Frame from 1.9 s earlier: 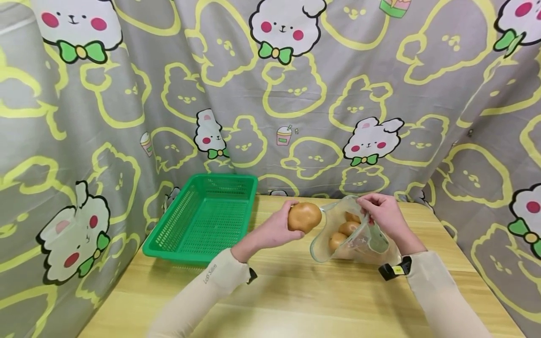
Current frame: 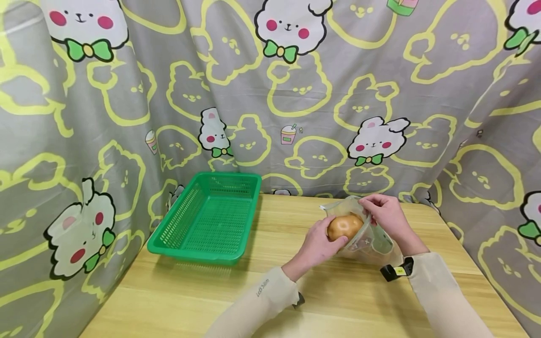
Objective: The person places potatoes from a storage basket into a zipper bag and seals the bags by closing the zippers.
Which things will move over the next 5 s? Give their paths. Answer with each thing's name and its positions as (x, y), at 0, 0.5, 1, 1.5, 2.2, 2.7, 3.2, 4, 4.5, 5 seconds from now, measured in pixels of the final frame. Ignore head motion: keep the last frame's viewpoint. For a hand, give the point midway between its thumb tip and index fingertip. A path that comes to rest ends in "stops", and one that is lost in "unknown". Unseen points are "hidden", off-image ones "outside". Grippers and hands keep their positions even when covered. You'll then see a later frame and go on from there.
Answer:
brown potato: (345, 227) (347, 229) (350, 223) (350, 223) (351, 223) (338, 216) (322, 209) (305, 205) (308, 206) (311, 210)
clear plastic zipper bag: (358, 234) (359, 234) (361, 234) (358, 234) (362, 234) (348, 223) (332, 216) (317, 204) (320, 201) (322, 202)
left hand: (344, 228) (344, 230) (344, 228) (333, 211) (327, 206) (315, 187) (301, 175) (280, 169) stops
right hand: (362, 203) (362, 203) (364, 203) (365, 204) (365, 205) (366, 210) (355, 229) (371, 212) (381, 190) (385, 170)

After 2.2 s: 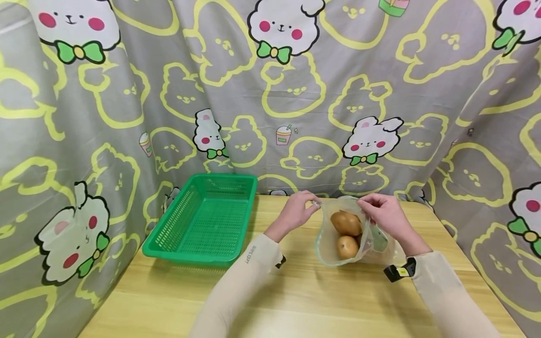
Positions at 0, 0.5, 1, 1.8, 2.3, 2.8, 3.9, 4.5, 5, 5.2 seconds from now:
brown potato: (346, 223) (333, 215) (317, 208) (300, 205) (303, 206) (306, 210) (315, 215) (317, 221) stops
clear plastic zipper bag: (357, 233) (343, 222) (327, 215) (312, 203) (315, 201) (317, 202) (323, 206) (332, 210) (332, 214) (332, 215)
left hand: (322, 206) (310, 187) (296, 176) (275, 169) (274, 170) (275, 166) (281, 166) (295, 170) stops
right hand: (360, 204) (360, 209) (350, 228) (366, 211) (375, 189) (378, 169) (367, 160) (316, 162) (303, 169) (304, 170)

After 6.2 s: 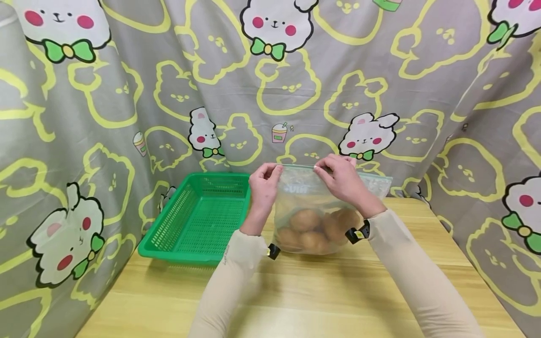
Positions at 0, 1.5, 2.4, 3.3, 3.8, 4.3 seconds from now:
clear plastic zipper bag: (321, 207) (315, 204) (321, 209) (313, 205) (311, 205) (310, 214)
left hand: (281, 166) (270, 166) (276, 165) (280, 187) (287, 201) (292, 213)
right hand: (316, 170) (378, 169) (377, 160) (354, 185) (340, 193) (330, 206)

